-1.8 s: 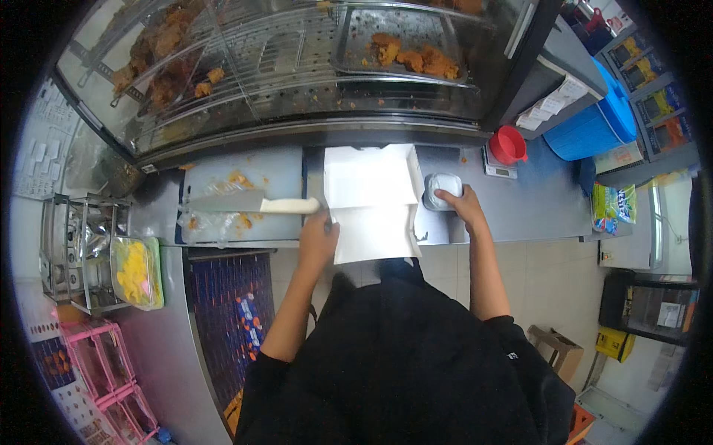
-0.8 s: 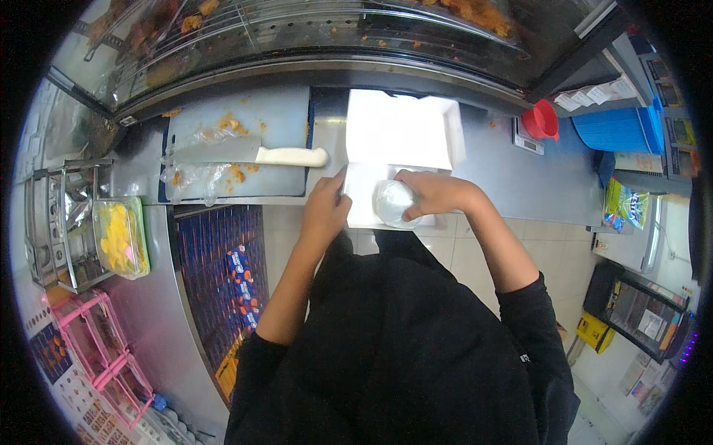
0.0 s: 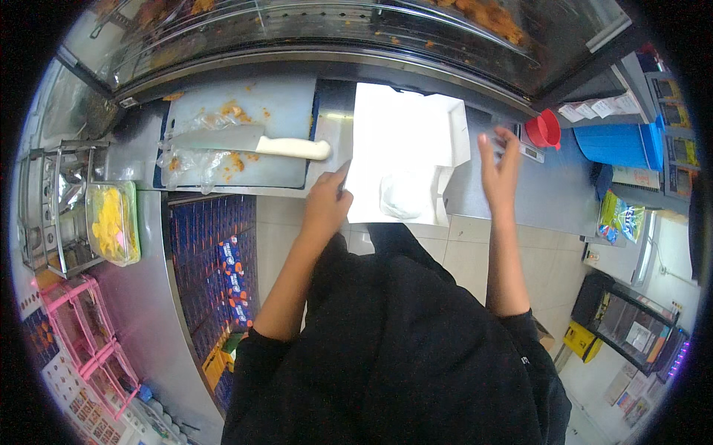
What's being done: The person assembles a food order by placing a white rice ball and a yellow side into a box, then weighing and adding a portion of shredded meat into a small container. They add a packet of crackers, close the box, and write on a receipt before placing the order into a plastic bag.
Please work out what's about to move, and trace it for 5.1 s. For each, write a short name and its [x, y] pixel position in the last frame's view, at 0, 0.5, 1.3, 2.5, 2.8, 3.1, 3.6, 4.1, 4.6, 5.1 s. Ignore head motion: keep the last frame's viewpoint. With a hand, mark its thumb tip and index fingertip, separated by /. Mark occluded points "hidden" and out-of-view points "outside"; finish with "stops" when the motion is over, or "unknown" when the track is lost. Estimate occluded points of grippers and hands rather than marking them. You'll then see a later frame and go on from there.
white and blue cardboard meal box: [405, 156] [429, 134] [426, 136] hidden hidden hidden hidden [422, 140] [422, 140] [429, 130]
wrapped white rice ball: [403, 195] [403, 195] [403, 195] [403, 195] [403, 195] [403, 195] [403, 195] [403, 195] [403, 195] [407, 160]
small green packet: hidden hidden hidden hidden hidden hidden [72, 94] [145, 216] [417, 137] [410, 133]
left hand: [345, 193]/[348, 162] [356, 163]/[356, 137] [363, 159]/[360, 133] [185, 269]/[184, 261] [180, 320]/[179, 315] [163, 305]/[162, 299] [158, 307]/[156, 302] [142, 226]/[140, 216] [331, 199]/[325, 157] [368, 175]/[365, 135]
right hand: [476, 138]/[493, 122] [484, 137]/[490, 119] [435, 198]/[432, 195] [75, 133]/[68, 132] [78, 105]/[75, 107] [92, 114]/[87, 116] [72, 94]/[74, 88] [153, 210]/[155, 199] [434, 142]/[430, 134] [398, 171]/[423, 142]

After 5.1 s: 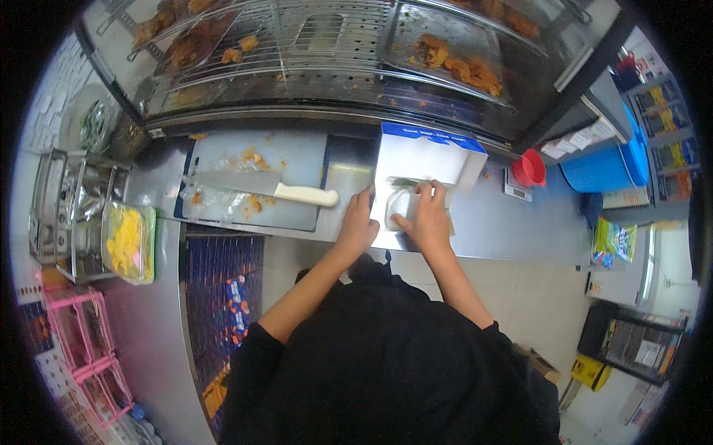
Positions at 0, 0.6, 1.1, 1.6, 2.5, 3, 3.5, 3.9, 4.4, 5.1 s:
wrapped white rice ball: [405, 208] hidden hidden hidden hidden hidden hidden [418, 195] stops
small green packet: [408, 184] hidden hidden hidden hidden hidden hidden [420, 176] [420, 176] hidden
pink measuring scoop: [137, 259] [137, 259] [150, 253] [138, 250] [158, 261] [150, 259] [158, 228] [388, 245] [384, 191] [411, 189]
left hand: [371, 222]/[369, 186] [237, 260]/[235, 255] [144, 256]/[139, 256] [139, 259]/[136, 260] [172, 272]/[153, 269] [172, 272]/[151, 269] [166, 271]/[144, 265] [357, 221]/[352, 202] [365, 202]/[355, 174] [377, 202]/[370, 175]
right hand: [397, 218]/[420, 191] [188, 237]/[181, 230] [158, 246]/[151, 244] [153, 243]/[145, 248] [162, 262]/[161, 251] [152, 248]/[157, 257] [169, 219]/[172, 235] [406, 258]/[392, 260] [399, 215]/[399, 188] [424, 207]/[420, 201]

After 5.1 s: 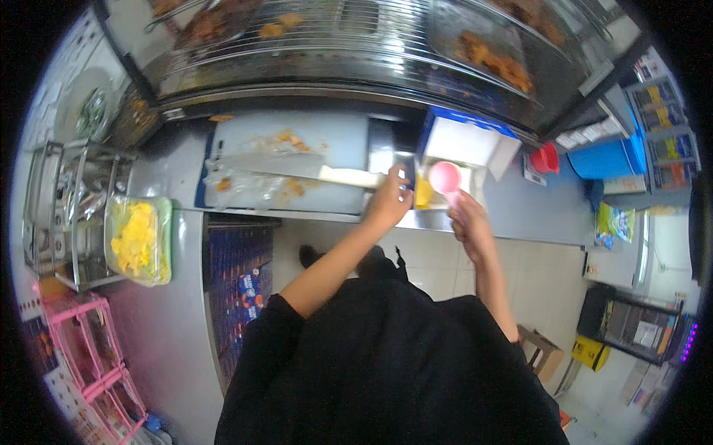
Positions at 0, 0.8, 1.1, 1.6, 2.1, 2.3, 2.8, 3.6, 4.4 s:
pink measuring scoop: [446, 180] [155, 256] [150, 260] stops
stack of clear plastic containers: hidden hidden hidden hidden hidden hidden outside [283, 438] [274, 434]
left hand: [408, 192]/[401, 166] [270, 269]/[269, 261] [299, 244]/[302, 238] [353, 332]/[347, 335] [411, 404]/[409, 391] [409, 418]/[410, 407] [357, 443]/[365, 435] [287, 437]/[290, 440] [281, 437]/[278, 443]
right hand: [458, 197]/[451, 191] [175, 265]/[166, 257] [325, 234]/[324, 219] [345, 263]/[348, 259] [328, 364]/[337, 357] [329, 395]/[341, 390] [291, 436]/[289, 435] [283, 428]/[280, 427] [269, 426]/[262, 428]

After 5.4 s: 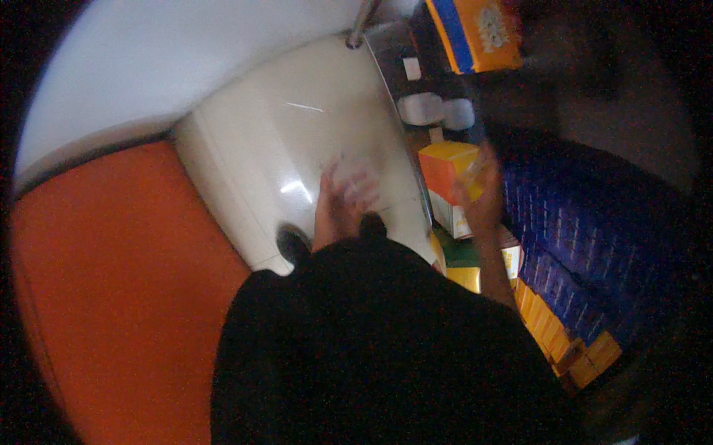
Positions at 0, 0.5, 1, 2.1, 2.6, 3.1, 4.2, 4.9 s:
small clear plastic container: [351, 181] [393, 297] [419, 371] [488, 443] outside outside outside outside
small clear plastic lid: [476, 172] [448, 370] [425, 431] outside outside hidden outside outside
left hand: [331, 174]/[335, 156] [315, 351]/[319, 336] [432, 389]/[435, 379] outside/[491, 442] outside/[484, 444] outside/[480, 440] outside outside
right hand: [453, 180]/[483, 146] [391, 385]/[411, 364] [418, 427]/[429, 419] outside outside outside outside outside

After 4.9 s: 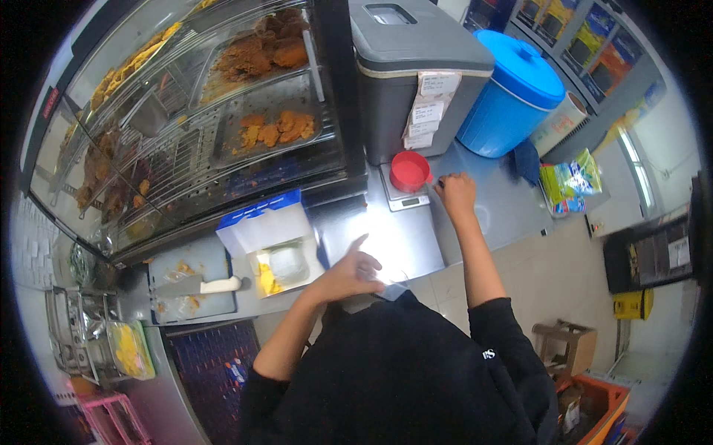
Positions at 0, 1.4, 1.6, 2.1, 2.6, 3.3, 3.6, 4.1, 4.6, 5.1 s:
small clear plastic container: [387, 288] [400, 176] [403, 175] [409, 173] stops
red measuring cup: [409, 171] [452, 167] stops
sliding glass door: [228, 100] [221, 84] [161, 120] [96, 176] [99, 183] stops
steel pan of shredded meat: [145, 109] [145, 109] [145, 109] [158, 109] [160, 106] [203, 164] [388, 219] [382, 240] [398, 228] [398, 228]
steel pan lid: [131, 101] [131, 101] [131, 101] [152, 97] [155, 86] [208, 131] [388, 211] [375, 239] [378, 239] [384, 241]
gray ladle with long handle: hidden hidden hidden hidden hidden [163, 144] [378, 268] [359, 284] stops
left hand: [384, 292]/[368, 237] [333, 86]/[319, 81] [236, 117]/[224, 115] [138, 171]/[119, 173] [138, 123]/[143, 103] [189, 251]/[203, 171] [374, 304]/[379, 259] [366, 304]/[359, 282] [380, 240]/[384, 233] [369, 241]/[375, 230]
right hand: [436, 188]/[444, 178] [386, 179]/[384, 166] [315, 149]/[312, 140] [171, 77]/[176, 81] [190, 66]/[186, 72] [295, 107]/[296, 107] [444, 228]/[444, 216] [438, 217]/[431, 203] [439, 220]/[435, 213] [445, 216]/[440, 210]

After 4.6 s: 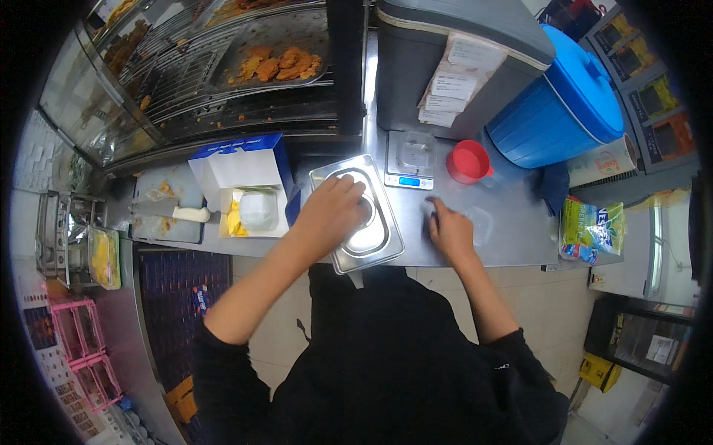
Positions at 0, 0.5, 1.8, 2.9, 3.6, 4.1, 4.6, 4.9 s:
steel pan of shredded meat: [356, 219] [356, 219] [356, 219] [360, 214] [369, 219] stops
steel pan lid: [356, 214] [353, 221] [468, 235] [429, 222] stops
gray ladle with long handle: [321, 256] [321, 256] [321, 256] [359, 223] [368, 239] [382, 210] [380, 202] [373, 209]
left hand: [354, 216]/[361, 211] [330, 218]/[341, 207] [468, 234]/[468, 233] [350, 275]/[344, 263] [355, 275]/[344, 257] [359, 276]/[346, 256] [359, 277]/[347, 258] [362, 278]/[353, 261]
right hand: [434, 215]/[432, 205] [441, 213]/[438, 205] [558, 258]/[557, 253] [395, 228]/[395, 223] [384, 245]/[391, 246] [414, 220]/[412, 224] [423, 227]/[420, 220] [408, 234]/[405, 225]

